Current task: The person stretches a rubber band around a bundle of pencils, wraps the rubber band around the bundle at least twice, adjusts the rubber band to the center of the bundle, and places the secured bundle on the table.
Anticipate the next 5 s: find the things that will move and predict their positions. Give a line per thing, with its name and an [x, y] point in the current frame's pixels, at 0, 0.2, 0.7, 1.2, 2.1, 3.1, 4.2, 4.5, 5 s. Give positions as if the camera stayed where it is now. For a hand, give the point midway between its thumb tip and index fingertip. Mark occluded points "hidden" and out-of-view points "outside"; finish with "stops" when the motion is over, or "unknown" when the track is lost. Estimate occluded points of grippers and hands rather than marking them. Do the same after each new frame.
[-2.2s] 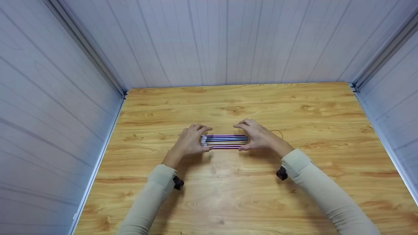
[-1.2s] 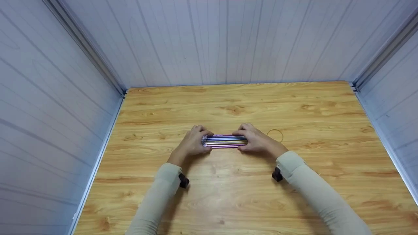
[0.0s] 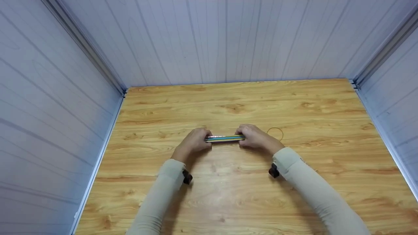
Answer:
bundle of colored pencils: [225, 138] [226, 139] [225, 138] [226, 131] [229, 130] [230, 129] [228, 125] stops
left hand: [209, 140] [209, 142] [209, 141] [209, 135] [214, 134] stops
right hand: [236, 138] [236, 139] [238, 140] [238, 132] [240, 131] [238, 131] [246, 117] stops

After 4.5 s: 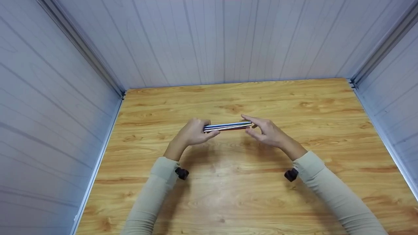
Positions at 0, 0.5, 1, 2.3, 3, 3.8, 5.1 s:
bundle of colored pencils: [226, 127] [229, 126] [223, 121] [219, 121] stops
yellow rubber band: [274, 134] [274, 134] [274, 134] [274, 134] [274, 134] [273, 135] [269, 119]
right hand: [242, 121] [243, 118] [247, 117] [252, 118] [265, 122] [267, 131] [272, 115]

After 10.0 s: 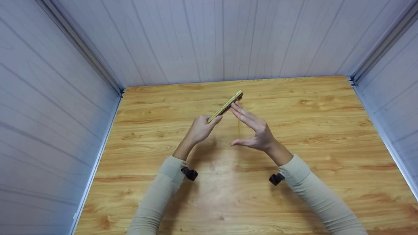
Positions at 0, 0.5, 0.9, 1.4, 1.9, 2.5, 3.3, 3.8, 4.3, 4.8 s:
bundle of colored pencils: [223, 108] [222, 106] [223, 109] [230, 120] [229, 121] [228, 121] [227, 122] [222, 115] [219, 103] [224, 101]
yellow rubber band: [239, 119] [246, 119] [253, 111] [248, 120] [246, 121] [245, 120] [242, 122] [237, 124] [250, 112] [258, 104]
right hand: [229, 126] [238, 118] [245, 108] [237, 117] [235, 120] [235, 120] [233, 124] [227, 136] [239, 117] [253, 105]

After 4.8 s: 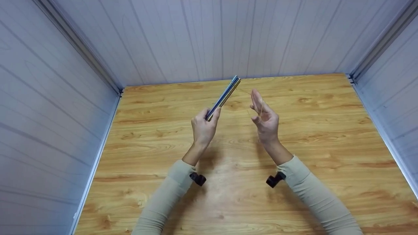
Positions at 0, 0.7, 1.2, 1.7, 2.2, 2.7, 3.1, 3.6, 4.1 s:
bundle of colored pencils: [223, 99] [228, 111] [232, 117] [232, 120] [230, 119] [230, 118] [236, 121] stops
yellow rubber band: [257, 102] [251, 109] [249, 115] [247, 119] [244, 118] [245, 117] [247, 121] [248, 118] [247, 117]
left hand: [215, 112] [211, 116] [212, 121] [213, 122] [211, 122] [212, 121] [220, 122] [222, 119] [222, 119]
right hand: [252, 103] [248, 107] [245, 114] [245, 116] [246, 116] [248, 116] [243, 119] stops

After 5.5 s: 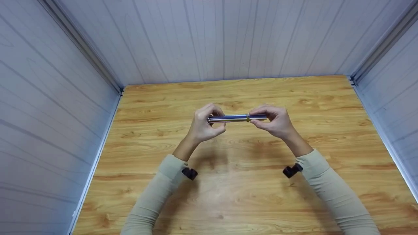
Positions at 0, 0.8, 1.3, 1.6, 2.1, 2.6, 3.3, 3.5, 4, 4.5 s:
yellow rubber band: [248, 117] [246, 117] [245, 117] [244, 119] [245, 118] [241, 118] [237, 119] [237, 118] [233, 117] [233, 113]
right hand: [250, 117] [245, 116] [243, 118] [242, 118] [243, 118] [241, 118] [236, 118] [239, 116] [249, 114] [249, 111]

